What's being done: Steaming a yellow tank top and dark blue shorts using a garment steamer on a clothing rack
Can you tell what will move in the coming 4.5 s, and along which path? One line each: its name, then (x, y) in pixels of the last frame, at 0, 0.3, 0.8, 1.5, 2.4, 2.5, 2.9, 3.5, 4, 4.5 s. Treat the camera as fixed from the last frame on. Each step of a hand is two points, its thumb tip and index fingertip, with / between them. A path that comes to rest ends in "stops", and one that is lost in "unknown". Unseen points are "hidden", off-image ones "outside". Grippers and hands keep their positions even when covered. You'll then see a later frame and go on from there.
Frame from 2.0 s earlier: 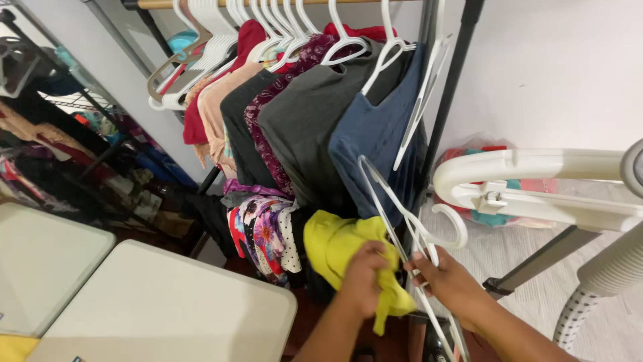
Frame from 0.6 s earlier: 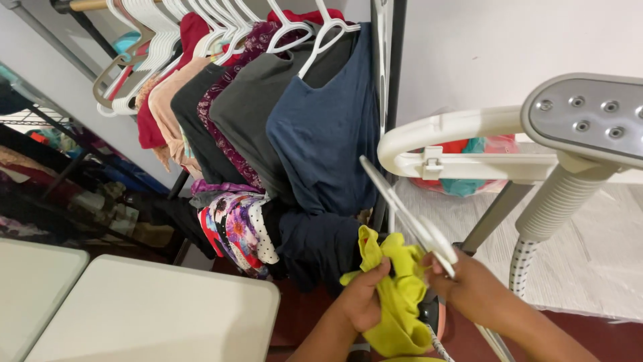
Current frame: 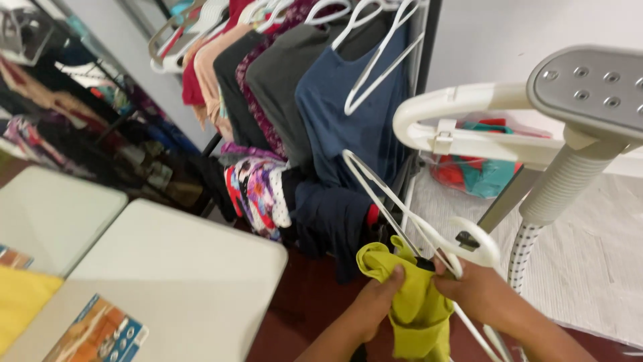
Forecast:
yellow tank top: (414, 300) (419, 312) (433, 320) (445, 291) (415, 285) (404, 273) (419, 259) (459, 317) (438, 296) (424, 274)
white plastic hanger: (432, 246) (442, 253) (484, 256) (538, 293) (574, 333) (569, 342) (553, 337) (545, 319) (552, 310) (577, 272)
left hand: (397, 269)/(413, 280) (388, 305)/(370, 273) (401, 307)/(412, 283) (397, 232)/(402, 223) (410, 225)/(410, 198) (406, 220)/(406, 194) (429, 231)/(431, 199) (445, 255)/(464, 228) (463, 256)/(477, 244) (435, 229)/(448, 215)
right hand: (440, 285)/(441, 282) (454, 297)/(453, 297) (488, 313)/(481, 306) (537, 331)/(529, 321) outside/(561, 354) outside outside (560, 355)/(552, 341) (567, 343)/(561, 328) (500, 361)/(483, 341)

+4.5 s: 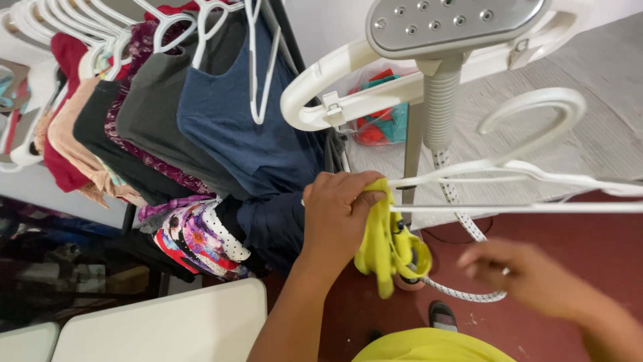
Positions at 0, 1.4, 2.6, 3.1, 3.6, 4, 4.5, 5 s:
yellow tank top: (387, 241) (388, 251) (400, 250) (398, 250) (403, 248) (438, 252) (434, 249) (428, 252)
white plastic hanger: (497, 176) (456, 205) (382, 209) (382, 205) (428, 213) (456, 205) (455, 202) (450, 213)
left hand: (377, 196)/(381, 179) (336, 222)/(337, 203) (291, 231)/(293, 214) (309, 228)/(308, 212) (340, 225)/(344, 210) (331, 218)/(328, 199) (354, 221)/(348, 217) (354, 222)/(343, 198)
right hand: (482, 275)/(462, 266) (470, 212)/(452, 224) (526, 187)/(515, 185) (492, 196)/(481, 179) (464, 237)/(458, 209) (496, 214)/(497, 209) (497, 212)/(495, 199) (489, 218)/(486, 211)

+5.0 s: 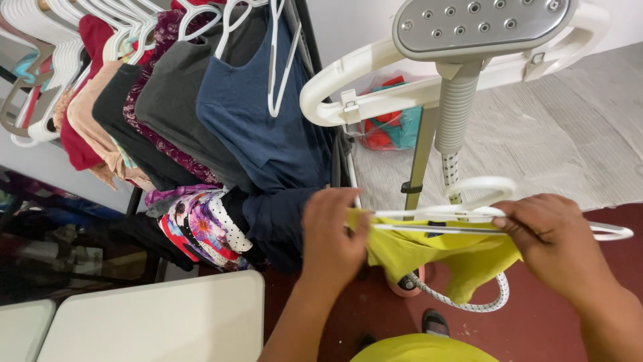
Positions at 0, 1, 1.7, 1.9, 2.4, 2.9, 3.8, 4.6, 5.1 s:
yellow tank top: (437, 251) (382, 264) (371, 271) (372, 275) (375, 273) (379, 280) (413, 268) (407, 282) (409, 272)
white plastic hanger: (462, 215) (377, 223) (368, 226) (369, 226) (371, 231) (374, 236) (411, 233) (408, 238) (413, 234)
garment steamer head with hose: (476, 40) (478, 44) (474, 17) outside outside (475, 1) (471, 42) stops
left hand: (367, 216)/(359, 191) (318, 237)/(319, 224) (316, 238)/(318, 227) (317, 240)/(317, 228) (321, 244)/(321, 235) (322, 249)/(325, 239) (356, 237)/(361, 228) stops
right hand: (499, 224)/(496, 216) (443, 170)/(441, 147) (463, 144)/(459, 120) (459, 132)/(454, 112) (461, 126)/(452, 105) (452, 129)/(444, 120) (560, 50)/(549, 39) (559, 39)/(540, 44) (560, 44)/(542, 38)

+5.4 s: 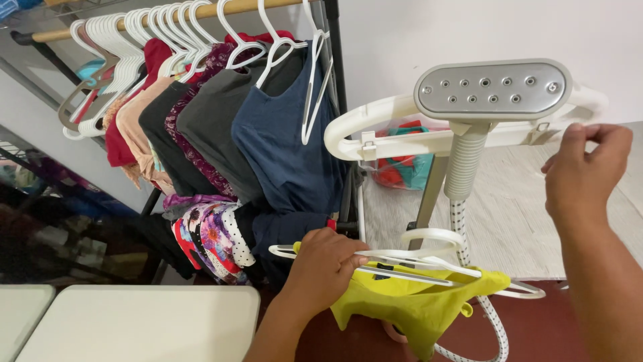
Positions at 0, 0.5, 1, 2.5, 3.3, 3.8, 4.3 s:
yellow tank top: (407, 304) (378, 288) (367, 288) (375, 296) (381, 296) (411, 272) (455, 221)
white plastic hanger: (414, 261) (386, 250) (368, 246) (378, 255) (385, 256) (436, 190) (471, 131)
garment steamer head with hose: (485, 107) (485, 105) (509, 20) outside (618, 32) outside outside
left hand: (360, 258)/(365, 250) (336, 250)/(339, 242) (321, 252)/(322, 243) (334, 257)/(339, 250) (341, 257)/(344, 249) (389, 197)/(386, 184) (418, 141)/(417, 134)
right hand: (578, 125)/(589, 132) (454, 210)/(443, 177) (461, 157)/(466, 127) (489, 95)/(505, 63) (506, 158)/(498, 111) unknown

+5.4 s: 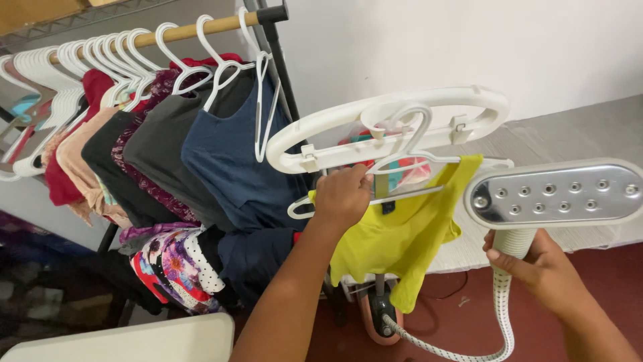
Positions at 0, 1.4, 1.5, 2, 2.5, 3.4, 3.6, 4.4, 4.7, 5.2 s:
yellow tank top: (392, 236) (413, 229) (413, 229) (413, 229) (416, 223) (397, 219) (396, 215) (380, 206) (381, 206) (376, 207)
garment steamer head with hose: (545, 204) (371, 264) (368, 267) (394, 258) (401, 256) (383, 267) (376, 259) (370, 242) (381, 238) (422, 239)
left hand: (369, 178)/(364, 178) (413, 272)/(413, 274) (401, 274)/(405, 276) (354, 295)/(357, 292) (341, 255)/(335, 249) (340, 258)/(335, 232) (340, 261)/(344, 240) (326, 243)/(325, 222) (324, 234)/(325, 231) (324, 230)/(322, 227)
right hand: (494, 257)/(494, 239) (416, 286)/(415, 281) (399, 317)/(401, 281) (422, 315)/(424, 294) (428, 310)/(435, 287) (417, 297)/(418, 274) (407, 289)/(409, 268) (391, 275)/(395, 258) (398, 272)/(402, 259) (434, 280)/(448, 264)

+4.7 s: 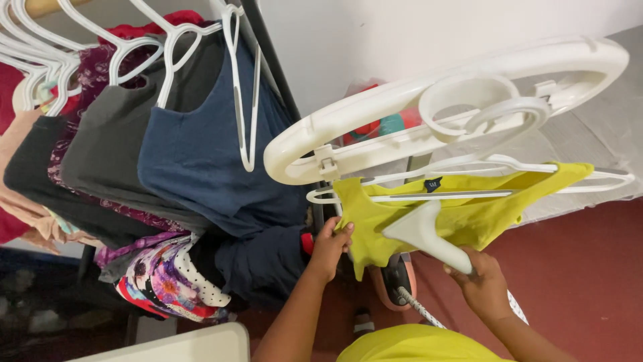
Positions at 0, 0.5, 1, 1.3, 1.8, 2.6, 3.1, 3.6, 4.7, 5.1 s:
yellow tank top: (442, 213) (431, 211) (432, 212) (428, 214) (438, 218) (423, 221) (420, 223) (420, 224) (452, 224) (469, 224)
garment steamer head with hose: (422, 229) (469, 223) (499, 213) (473, 225) (419, 241) (387, 239) (420, 246) (458, 236) (408, 234) (426, 228)
left hand: (350, 228)/(350, 222) (349, 222)/(345, 216) (348, 222)/(344, 216) (346, 224)/(347, 223) (353, 252)/(354, 245) (345, 259)/(349, 262) (338, 259)/(341, 255) (339, 258)/(342, 256) (356, 251)/(350, 224) (376, 237)/(367, 214)
right hand: (448, 271)/(451, 254) (488, 273)/(504, 251) (511, 265)/(529, 246) (496, 276)/(507, 255) (453, 282)/(455, 260) (425, 277)/(425, 251) (462, 277)/(464, 253) (500, 277)/(501, 261) (441, 275)/(443, 252) (457, 272)/(467, 247)

